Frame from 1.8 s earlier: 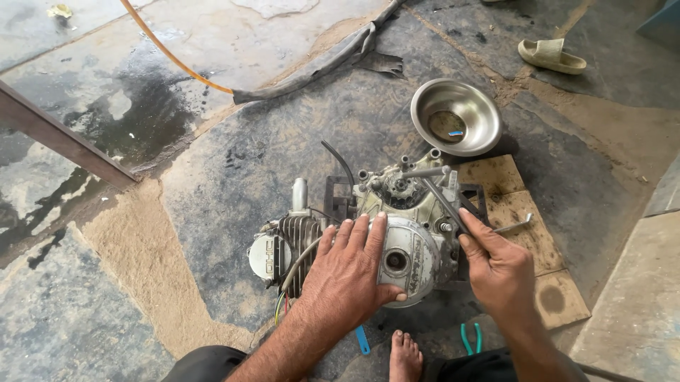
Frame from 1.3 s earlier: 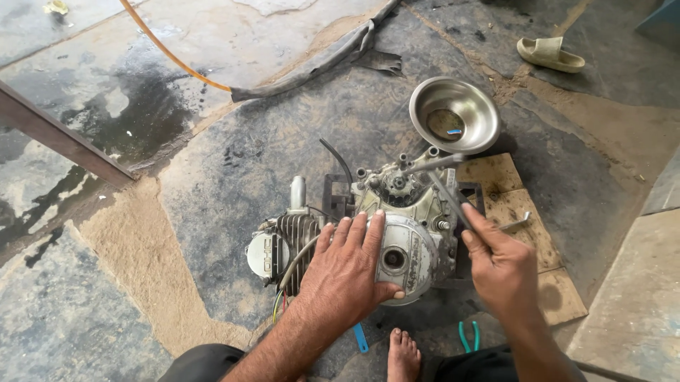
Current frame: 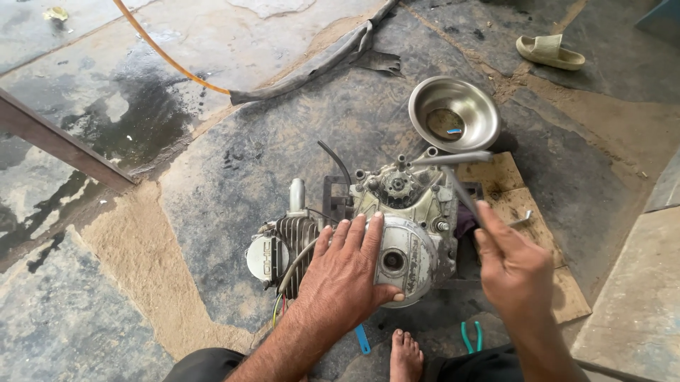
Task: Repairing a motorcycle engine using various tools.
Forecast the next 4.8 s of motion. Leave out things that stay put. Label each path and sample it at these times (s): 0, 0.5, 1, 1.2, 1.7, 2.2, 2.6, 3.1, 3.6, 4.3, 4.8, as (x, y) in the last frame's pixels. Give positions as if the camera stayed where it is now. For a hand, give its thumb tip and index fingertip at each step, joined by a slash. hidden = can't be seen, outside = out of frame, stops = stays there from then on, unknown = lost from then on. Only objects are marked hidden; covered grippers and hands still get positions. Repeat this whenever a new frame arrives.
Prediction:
metal T-handle socket wrench: (469, 202) (465, 206) (499, 206) (466, 202) (468, 206) (464, 208) (500, 211) (463, 209) (484, 207) (433, 224) (406, 209)
left hand: (399, 301)/(377, 215) (400, 301)/(377, 215) (399, 302)/(376, 215) (398, 302)/(375, 216) (401, 301)/(376, 216) (401, 302)/(376, 217) (402, 302)/(376, 217) (401, 301)/(376, 217) (400, 301)/(375, 216) (354, 199)/(344, 176) (350, 190)/(355, 180)
right hand: (480, 232)/(483, 207) (474, 237)/(478, 210) (496, 234)/(508, 212) (477, 235)/(483, 209) (479, 241)/(482, 215) (485, 239)/(485, 212) (503, 241)/(517, 217) (475, 242)/(477, 215) (489, 237)/(498, 211) (445, 248)/(451, 223) (426, 236)/(421, 209)

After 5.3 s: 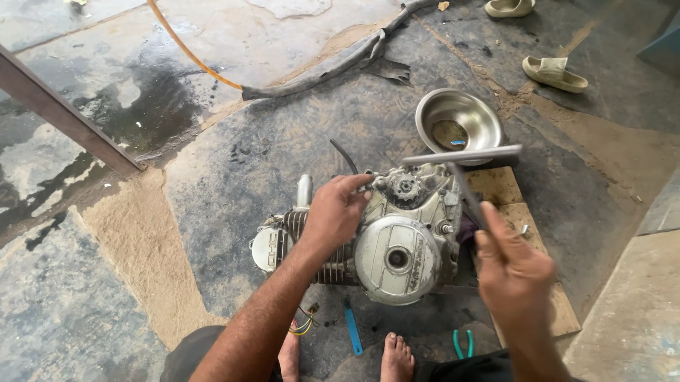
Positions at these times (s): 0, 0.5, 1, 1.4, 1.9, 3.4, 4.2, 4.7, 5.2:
metal T-handle socket wrench: (472, 202) (500, 225) (459, 233) (486, 239) (461, 227) (482, 225) (451, 232) (467, 219) (451, 217)
left hand: (366, 195)/(368, 180) (370, 199)/(369, 189) (368, 199)/(369, 186) (370, 198)/(369, 183) (370, 197)/(370, 181) (396, 193)/(386, 163) (383, 169)/(385, 164) (384, 170)/(384, 168) (386, 171)/(384, 159)
right hand: (477, 238)/(480, 212) (524, 259)/(529, 234) (472, 262)/(475, 237) (483, 260)/(487, 238) (479, 255)/(484, 234) (486, 251)/(503, 226) (465, 257)/(469, 232) (477, 252)/(483, 229) (468, 247)/(471, 220)

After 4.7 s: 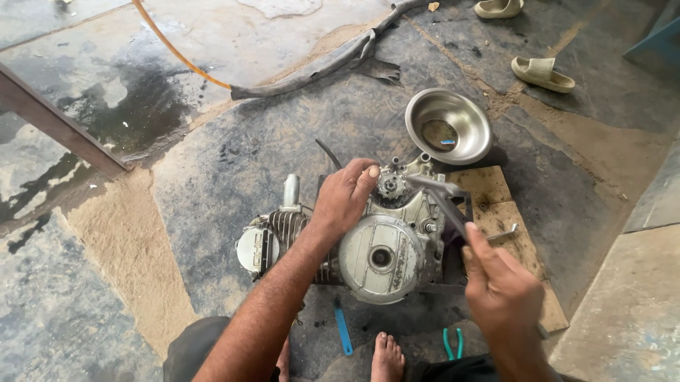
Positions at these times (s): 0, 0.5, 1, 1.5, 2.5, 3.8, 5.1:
metal T-handle socket wrench: (456, 218) (440, 216) (437, 202) (435, 204) (452, 173) (439, 190) (493, 198)
left hand: (373, 170)/(374, 168) (375, 171)/(373, 159) (375, 170)/(372, 161) (375, 170)/(372, 157) (375, 171)/(365, 153) (375, 171)/(366, 153) (388, 182)/(381, 182)
right hand: (466, 250)/(471, 228) (457, 246)/(460, 219) (448, 234)/(448, 207) (443, 234)/(445, 206) (461, 208)/(461, 181) (457, 214)/(454, 190) (496, 224)/(502, 200)

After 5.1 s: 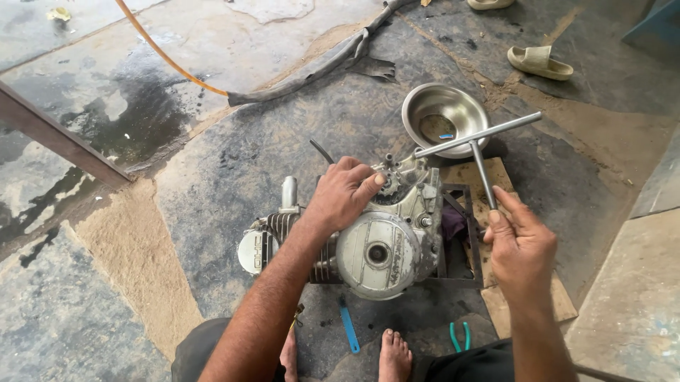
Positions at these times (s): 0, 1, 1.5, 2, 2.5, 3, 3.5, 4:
metal T-handle socket wrench: (488, 187) (457, 195) (443, 201) (426, 201) (422, 198) (419, 202) stops
left hand: (381, 176)/(376, 177) (382, 177)/(378, 178) (379, 172)/(377, 184) (360, 157)/(356, 149) (358, 156)/(352, 147) (354, 157)/(345, 145) stops
right hand: (491, 212)/(496, 188) (466, 220)/(474, 196) (454, 226)/(461, 202) (445, 231)/(442, 210) (439, 227)/(438, 205) (441, 228)/(437, 206) (440, 226)/(430, 205) (440, 226)/(429, 203)

